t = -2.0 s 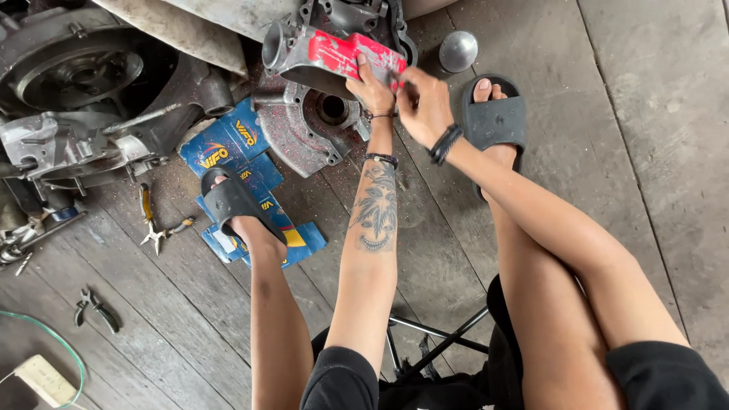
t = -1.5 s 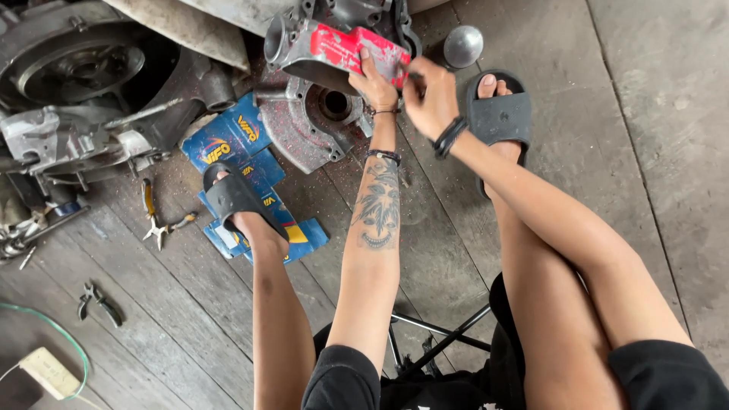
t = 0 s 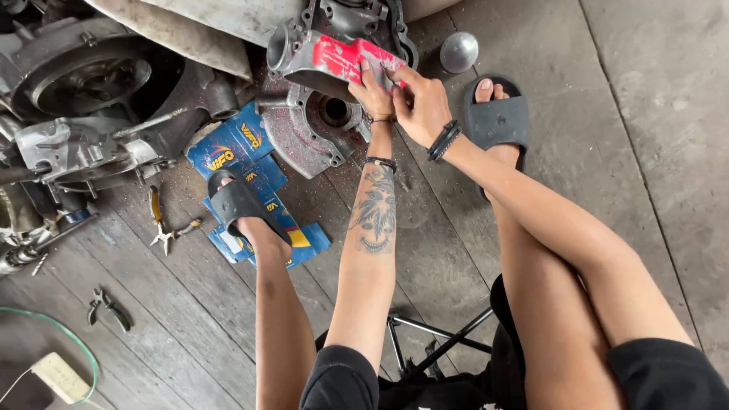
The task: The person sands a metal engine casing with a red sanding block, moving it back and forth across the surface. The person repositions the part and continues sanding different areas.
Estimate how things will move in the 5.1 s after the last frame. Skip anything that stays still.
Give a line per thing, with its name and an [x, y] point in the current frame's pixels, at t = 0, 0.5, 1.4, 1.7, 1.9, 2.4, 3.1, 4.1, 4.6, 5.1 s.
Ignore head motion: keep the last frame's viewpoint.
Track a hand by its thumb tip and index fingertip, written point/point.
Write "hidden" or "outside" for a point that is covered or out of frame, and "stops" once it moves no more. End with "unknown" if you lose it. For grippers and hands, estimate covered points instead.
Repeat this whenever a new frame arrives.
red-painted metal engine housing: [337, 61] [337, 65] [333, 67] [331, 62] [339, 67] [325, 79] [324, 90] [311, 109] [324, 104] [329, 97]
thin metal scraper tool: [390, 75] [384, 70] [384, 78] [381, 75] [403, 69] [402, 68] [361, 160] [369, 95] [353, 102] [404, 97]
left hand: [364, 62]/[370, 71] [368, 65]/[378, 71] [363, 69]/[371, 72] [356, 65]/[364, 63] [354, 72]/[353, 85] [360, 111]/[344, 109] [310, 93]/[318, 107] [320, 121]/[317, 111] [331, 102]/[333, 96] [354, 159]/[344, 130]
right hand: [399, 89]/[393, 84] [392, 74]/[385, 73] [392, 87]/[386, 85] [390, 84]/[384, 80] [412, 73]/[396, 63] [407, 74]/[399, 82] [381, 187]/[360, 160] [370, 89]/[359, 84] [356, 112]/[352, 90] [405, 94]/[402, 77]

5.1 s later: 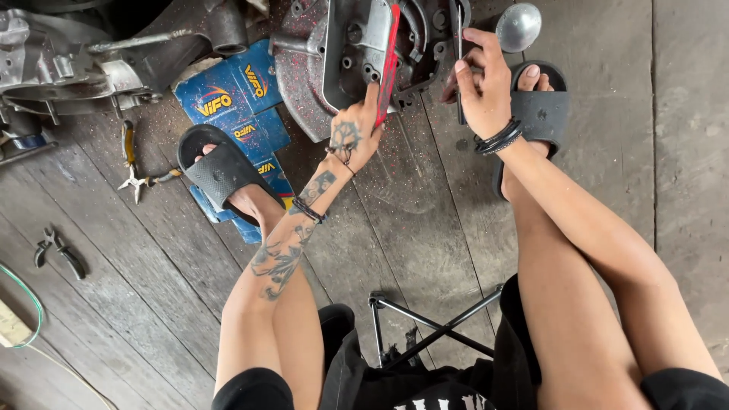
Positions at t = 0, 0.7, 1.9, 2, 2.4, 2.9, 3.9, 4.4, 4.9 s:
red-painted metal engine housing: [364, 48] [369, 66] [349, 66] [350, 68] [361, 51] [379, 32] [391, 25] [395, 34] [391, 44]
thin metal scraper tool: [459, 63] [477, 35] hidden hidden hidden [387, 45] [383, 52] [379, 67] [380, 68]
left hand: [378, 125]/[375, 89] [326, 76]/[324, 104] [314, 69]/[325, 63] [327, 73]/[326, 59] [371, 77]/[335, 28] [398, 60]/[338, 12] [403, 47]/[354, 15] [402, 50]/[361, 18] [407, 52]/[362, 24]
right hand: [462, 59]/[463, 38] [478, 48]/[468, 40] unknown

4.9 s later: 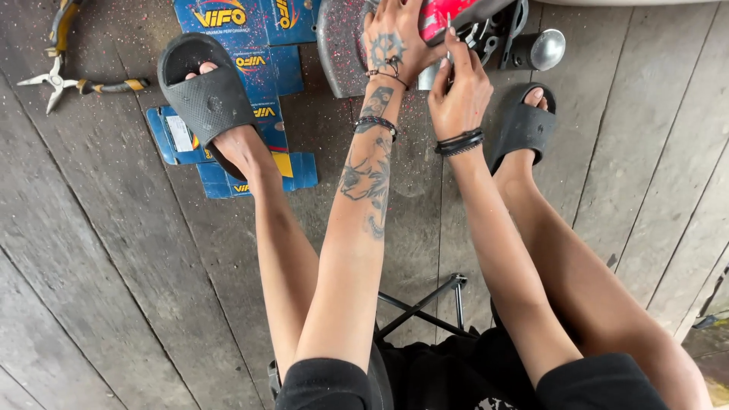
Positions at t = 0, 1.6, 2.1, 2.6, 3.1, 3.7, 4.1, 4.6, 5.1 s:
red-painted metal engine housing: [447, 18] [445, 24] [441, 44] [444, 36] [441, 40] [446, 49] [444, 48] [445, 52] [441, 53]
thin metal scraper tool: [449, 34] [486, 57] [492, 45] hidden hidden hidden hidden [458, 71] [443, 64]
left hand: [461, 32]/outside [450, 37]/outside [451, 53]/[445, 9] [437, 31]/[429, 25] [441, 28]/[434, 25] [443, 35]/[438, 30] [439, 38]/[436, 32] [441, 38]/[437, 33] [432, 35]/[428, 31]
right hand: [454, 64]/[447, 37] [490, 64]/[491, 53] [493, 48]/[489, 28] [472, 53]/[459, 39] [472, 50]/[461, 47] [476, 61]/[466, 50] [468, 62]/[459, 62] [464, 73]/[453, 72] [451, 70]/[444, 70]

